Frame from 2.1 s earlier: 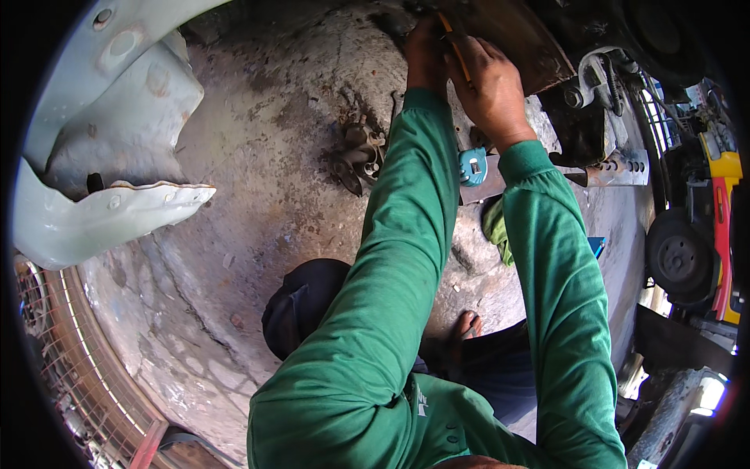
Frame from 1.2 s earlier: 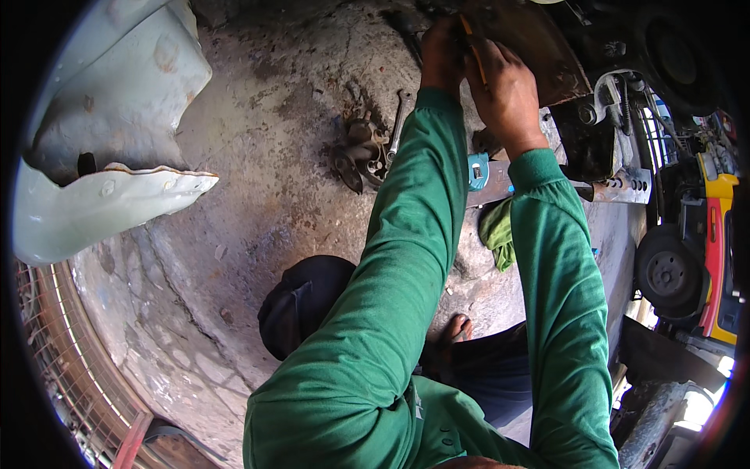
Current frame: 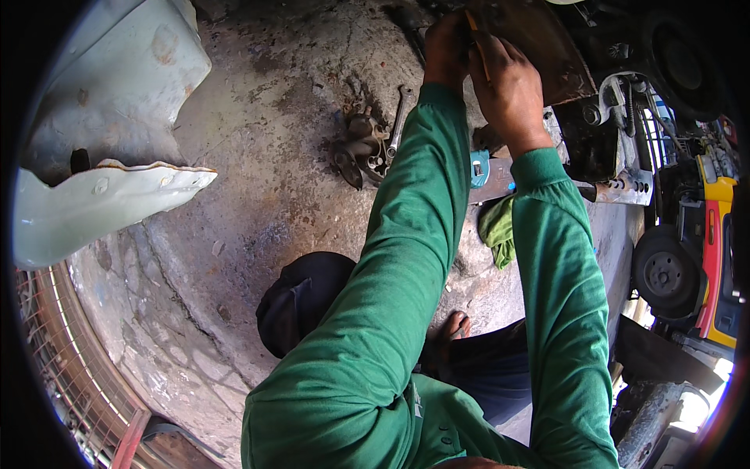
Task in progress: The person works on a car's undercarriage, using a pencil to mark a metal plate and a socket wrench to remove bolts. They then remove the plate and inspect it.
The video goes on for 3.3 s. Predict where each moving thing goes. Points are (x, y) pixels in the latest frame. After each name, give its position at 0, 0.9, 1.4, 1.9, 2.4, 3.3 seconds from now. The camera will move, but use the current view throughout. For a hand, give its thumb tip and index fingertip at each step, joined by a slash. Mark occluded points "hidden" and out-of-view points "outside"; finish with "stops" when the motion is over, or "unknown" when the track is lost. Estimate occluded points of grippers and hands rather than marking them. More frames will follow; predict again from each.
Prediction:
yellow pencil: (479, 46) (475, 38) (476, 50) (486, 105) (496, 80) (471, 55)
right hand: (475, 53)/(477, 35) (471, 53)/(476, 35) (466, 60)/(472, 42) (475, 88)/(478, 75) (478, 66)/(481, 43) (461, 45)/(468, 22)

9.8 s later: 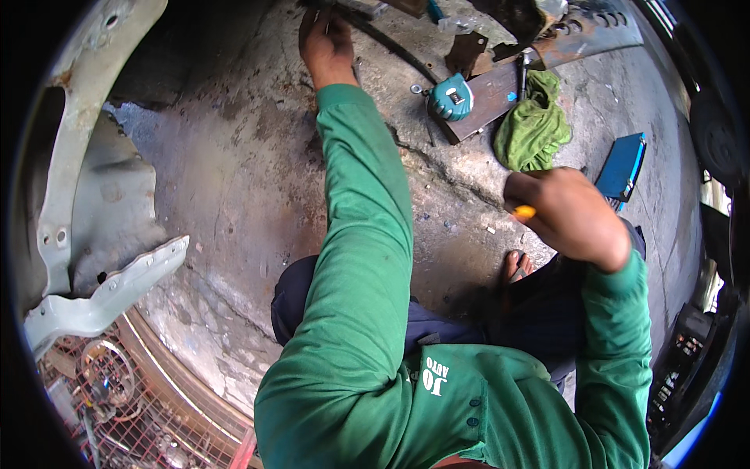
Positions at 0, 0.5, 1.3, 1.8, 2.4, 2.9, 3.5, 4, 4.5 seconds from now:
yellow pencil: (524, 212) (486, 163) (520, 85) (517, 66) (616, 28) hidden hidden hidden hidden
left hand: (310, 16)/(303, 7) (289, 17)/(305, 13) outside outside outside outside outside outside (313, 14)/(345, 27)
right hand: (511, 213)/(524, 202) (501, 161)/(502, 162) (524, 93)/(522, 88) (488, 90)/(485, 92) (613, 36)/(599, 23) unknown

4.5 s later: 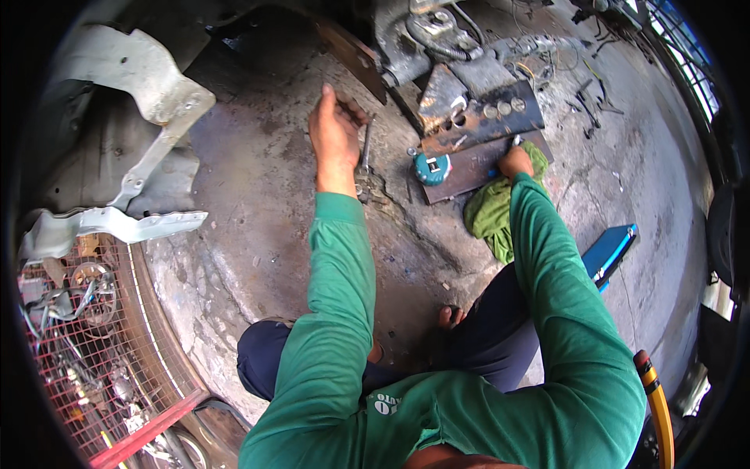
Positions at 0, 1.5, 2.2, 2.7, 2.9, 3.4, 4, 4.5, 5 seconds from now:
ratchet wrench: (514, 145) (362, 159) (350, 164) (401, 229) (528, 181) (562, 253) (561, 238) (419, 200) (399, 200)
black deep socket: hidden (375, 125) (350, 132) (419, 172) (439, 185) (475, 209) stops
black deep socket: (562, 257) (562, 257) (562, 257) (562, 257) (562, 257) (525, 238) (457, 206) (386, 148) (380, 131)
left hand: (324, 84)/(347, 96) (349, 116)/(360, 144) (361, 107)/(378, 110) (443, 181)/(436, 183) (458, 217)/(459, 209) (457, 230)/(466, 218) (461, 209)/(459, 199) (387, 162)/(389, 142) (389, 202)/(389, 188)
right hand: (509, 157)/(514, 153) (361, 173)/(371, 162) (337, 171)/(359, 164) (397, 245)/(414, 230) (506, 201)/(521, 182) (553, 249)/(564, 249) (540, 236)/(541, 229) (419, 158)/(412, 185) (398, 175)/(399, 204)

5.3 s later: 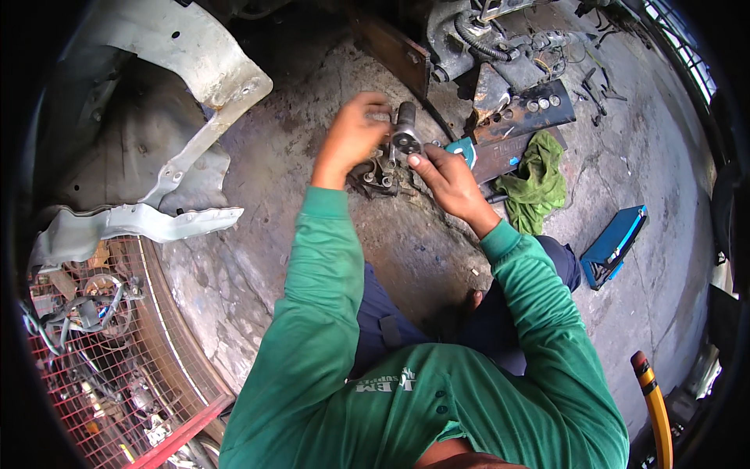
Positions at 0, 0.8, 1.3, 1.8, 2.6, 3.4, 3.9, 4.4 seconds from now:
ratchet wrench: (422, 158) (381, 88) (395, 120) (410, 116) (426, 124) (414, 139) (374, 84) (382, 86)
black deep socket: (405, 117) (403, 64) (402, 62) (397, 68) (404, 63) (401, 64) (399, 62) (407, 63)
left hand: (391, 123)/(392, 99) (410, 73)/(398, 54) (408, 62)/(395, 62) (382, 50)/(389, 70) (386, 55)/(394, 67) (378, 61)/(392, 69) (398, 87)/(382, 65) (396, 94)/(383, 63)
right hand: (410, 157)/(419, 168) (361, 125)/(363, 117) (392, 133)/(396, 156) (423, 141)/(424, 158) (456, 315)/(442, 298) (531, 208)/(522, 195) (521, 212)/(516, 206) (477, 295)/(479, 287)

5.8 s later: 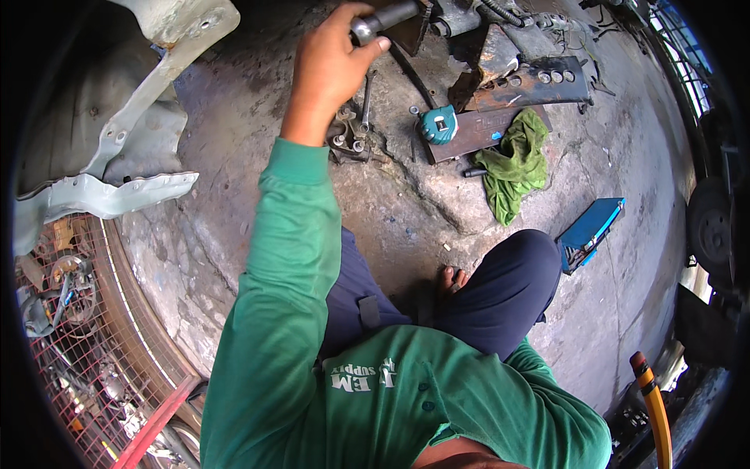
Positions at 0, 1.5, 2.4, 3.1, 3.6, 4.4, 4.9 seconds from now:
ratchet wrench: (362, 33) (351, 36) (380, 99) (362, 137) (487, 175) (541, 161) (549, 159)
black deep socket: (396, 14) (385, 18) (390, 15) (352, 90) (473, 155) (544, 161) (555, 164)
left hand: (386, 34)/(375, 15) (371, 44)/(362, 17) (376, 19)/(373, 18) (368, 16)/(358, 16) outside/(391, 12) (398, 5)/(389, 17) (410, 4)/(399, 14)
right hand: (441, 272)/(445, 266) (452, 171)/(479, 177) (449, 159)/(454, 114) (391, 163)/(391, 157) (507, 189)/(502, 181) (525, 166)/(529, 156) (606, 81)/(606, 70)

